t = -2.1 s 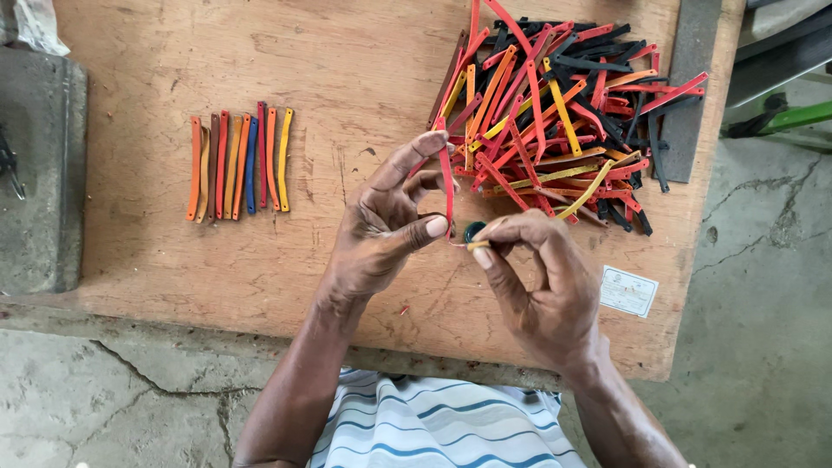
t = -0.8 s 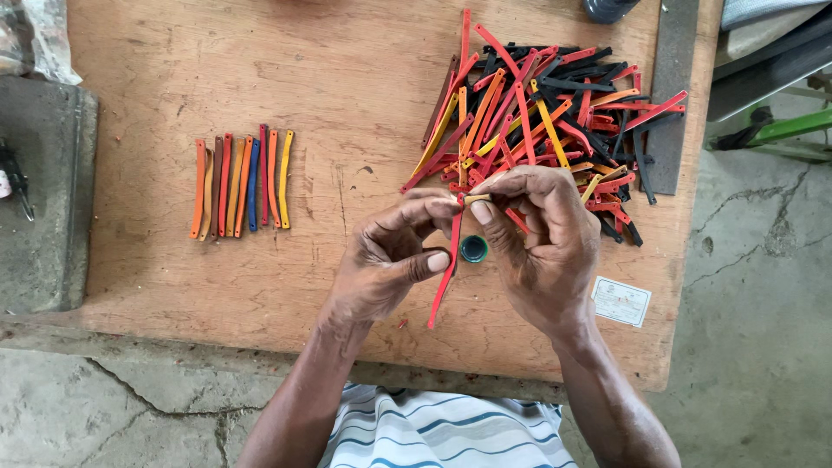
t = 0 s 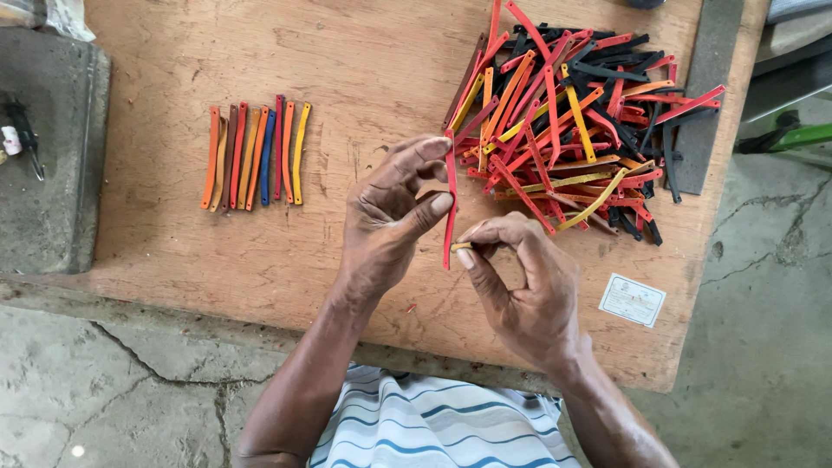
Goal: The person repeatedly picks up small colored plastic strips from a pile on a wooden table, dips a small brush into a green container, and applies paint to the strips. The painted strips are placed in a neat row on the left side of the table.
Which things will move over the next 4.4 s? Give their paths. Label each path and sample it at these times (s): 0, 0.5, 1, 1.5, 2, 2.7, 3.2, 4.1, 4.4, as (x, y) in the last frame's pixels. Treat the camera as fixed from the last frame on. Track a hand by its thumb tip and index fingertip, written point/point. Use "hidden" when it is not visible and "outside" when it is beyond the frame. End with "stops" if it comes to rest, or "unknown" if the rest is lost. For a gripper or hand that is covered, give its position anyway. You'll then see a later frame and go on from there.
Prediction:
red strip: (452, 200) (430, 193) (419, 229) (437, 246) (437, 231) (483, 237) (481, 234) (460, 257) (456, 259)
small tan paint applicator: (463, 246) (506, 234) (507, 234) (500, 234) (504, 233) (504, 229) (501, 228) (516, 210) (492, 203)
left hand: (453, 206)/(444, 148) (429, 199)/(421, 152) (406, 234)/(434, 209) (426, 241)/(441, 240) (450, 238)/(448, 226) (474, 244)/(473, 236) (475, 239)/(469, 233) (461, 226)/(461, 218) (447, 213)/(457, 213)
right hand: (460, 252)/(477, 236) (504, 241)/(514, 225) (507, 240)/(511, 221) (500, 238)/(502, 220) (501, 238)/(512, 221) (504, 232)/(522, 210) (499, 234)/(521, 211) (517, 215)/(545, 198) (494, 209)/(518, 188)

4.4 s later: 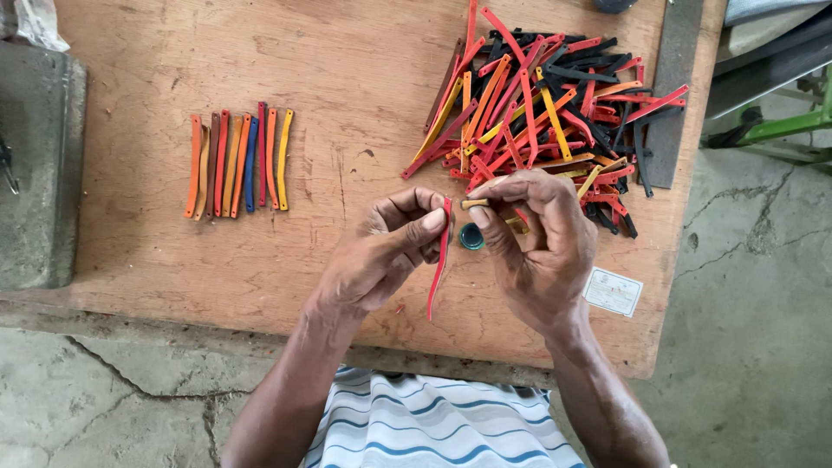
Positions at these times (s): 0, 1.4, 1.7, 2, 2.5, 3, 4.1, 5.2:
red strip: (442, 259) (440, 260) (436, 254) (446, 257) (444, 248) (449, 241) (440, 228) (442, 212)
small tan paint applicator: (476, 203) (461, 210) (455, 238) (474, 220) (458, 231) (469, 207) (463, 232) (451, 256)
left hand: (432, 214)/(442, 214) (434, 211)/(443, 211) (435, 210)/(442, 206) (439, 217)/(434, 203) (435, 211)/(419, 196) (440, 223)/(438, 206) (435, 221)/(434, 188) (433, 232)/(434, 170)
right hand: (478, 209)/(500, 188) (461, 215)/(480, 199) (451, 245)/(466, 231) (474, 226)/(494, 212) (459, 237)/(475, 221) (468, 212)/(488, 194) (459, 239)/(478, 221) (451, 260)/(468, 247)

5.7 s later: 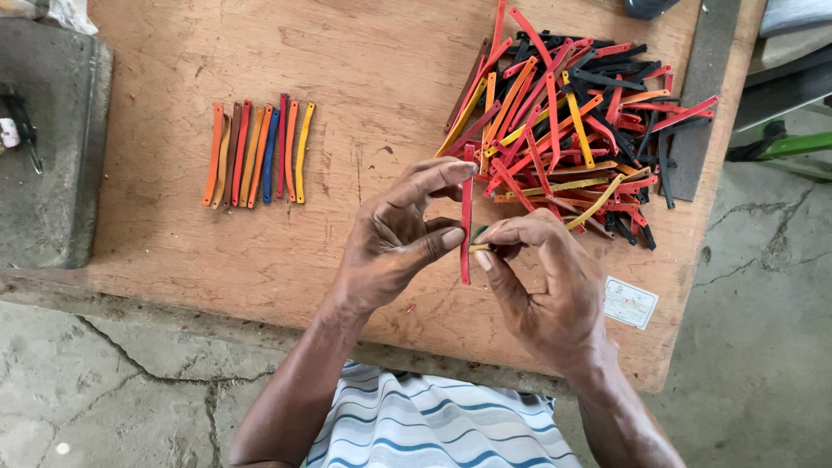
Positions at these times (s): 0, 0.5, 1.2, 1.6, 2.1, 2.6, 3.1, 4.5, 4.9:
red strip: (467, 214) (466, 205) (456, 192) (448, 185) (440, 181) (386, 199) (351, 191) (365, 163) (371, 164)
small tan paint applicator: (480, 247) (480, 239) (480, 257) (480, 248) (481, 234) (472, 254) (457, 257) (467, 258) (472, 254)
left hand: (460, 240)/(463, 174) (463, 237)/(461, 163) (456, 236)/(446, 144) (449, 222)/(435, 138) (439, 211)/(425, 141) (365, 207)/(383, 157) (324, 168)/(343, 131) (353, 173)/(358, 178) (358, 189)/(352, 176)
right hand: (478, 250)/(498, 235) (479, 245)/(499, 227) (480, 260)/(498, 243) (481, 253)/(496, 237) (479, 237)/(504, 226) (474, 264)/(486, 246) (462, 268)/(475, 249) (473, 268)/(486, 250) (477, 264)/(490, 247)

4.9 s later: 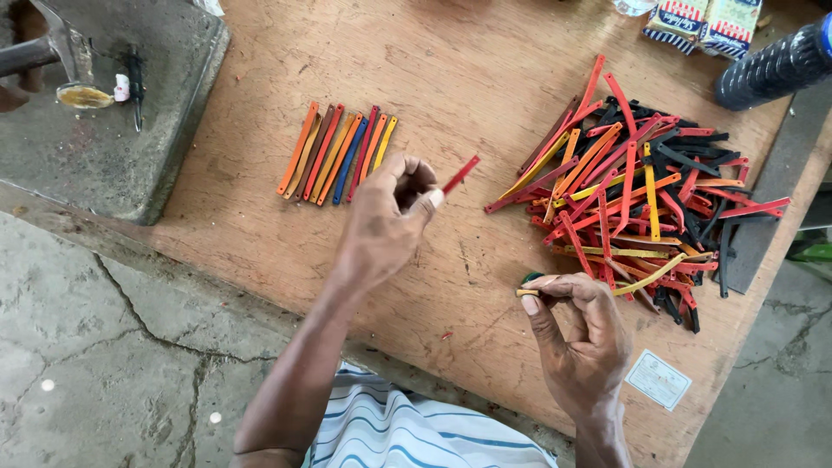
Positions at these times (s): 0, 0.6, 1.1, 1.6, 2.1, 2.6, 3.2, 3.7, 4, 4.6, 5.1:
red strip: (449, 186) (450, 188) (437, 180) (446, 184) (414, 160) (407, 157) (390, 139) (405, 131) (405, 164) stops
small tan paint applicator: (528, 292) (527, 291) (523, 294) (520, 296) (518, 297) (514, 296) (521, 293) (528, 294) (536, 288) (592, 283) (564, 279)
dark red strip: (530, 186) (530, 186) (530, 186) (530, 186) (530, 186) (530, 186) (530, 186) (530, 186) (530, 186) (550, 188) (516, 225)
left hand: (430, 206)/(428, 193) (440, 216)/(458, 164) (443, 209)/(452, 162) (446, 214)/(455, 158) (408, 199)/(416, 165) (411, 196)/(410, 173) (395, 182)/(411, 155) (403, 183)/(409, 139) (432, 176)/(444, 162) (535, 187)/(548, 185) (512, 238)/(518, 219)
right hand: (530, 303)/(547, 290) (530, 303)/(546, 288) (522, 308)/(541, 292) (520, 309)/(538, 293) (518, 311)/(536, 295) (515, 308)/(534, 294) (524, 307)/(542, 291) (531, 308)/(548, 290) (537, 299)/(547, 289) (595, 289)/(608, 278) (566, 282)/(577, 264)

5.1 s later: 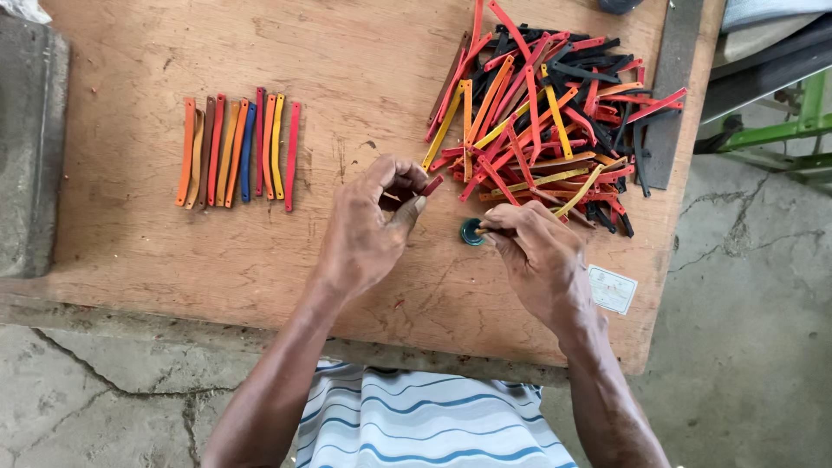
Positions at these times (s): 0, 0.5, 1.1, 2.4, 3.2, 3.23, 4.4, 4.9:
small tan paint applicator: (484, 231) (477, 231) (501, 216) (493, 217) (495, 210) (496, 209) (469, 227) (469, 213)
dark red strip: (426, 189) (435, 194) (459, 199) (475, 226) (458, 242) stops
left hand: (424, 203)/(425, 182) (434, 204)/(437, 191) (455, 217)/(474, 205) (462, 239)/(463, 223) (449, 225)/(452, 210) (450, 225)/(453, 210) (441, 213)/(444, 200) (442, 212)/(446, 196)
right hand: (488, 233)/(492, 213) (482, 236)/(481, 213) (503, 224)/(513, 210) (494, 222)/(513, 204) (497, 216)/(516, 198) (496, 213)/(517, 196) (470, 232)/(486, 216) (471, 216)/(491, 205)

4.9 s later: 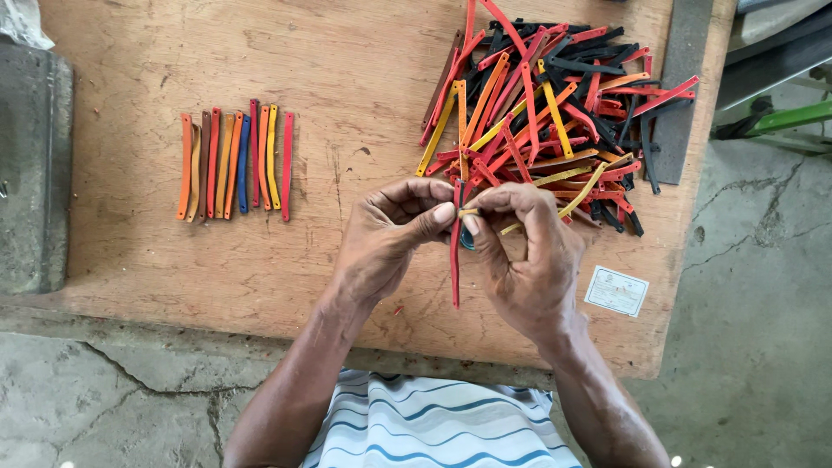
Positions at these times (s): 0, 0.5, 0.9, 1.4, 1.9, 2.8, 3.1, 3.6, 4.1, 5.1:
small tan paint applicator: (468, 212) (478, 210) (468, 213) (475, 202) (455, 223) (479, 239) (483, 225) (469, 213) (468, 228) (459, 230)
dark red strip: (455, 243) (451, 237) (454, 230) (451, 225) (447, 214) (457, 224) (458, 222) (456, 209) (453, 195) (446, 184)
left hand: (443, 211)/(448, 193) (437, 215)/(444, 192) (442, 220)/(447, 185) (437, 222)/(444, 188) (435, 221)/(443, 173) (441, 235)/(450, 208) (443, 242)/(450, 204) (440, 240)/(447, 192) (440, 235)/(443, 178) (437, 233)/(437, 165)
right hand: (470, 216)/(491, 204) (480, 216)/(503, 202) (469, 219)/(494, 200) (478, 209)/(501, 195) (454, 227)/(477, 210) (483, 248)/(504, 224) (484, 231)/(506, 213) (471, 219)/(493, 202) (466, 230)/(487, 213) (458, 237)/(478, 222)

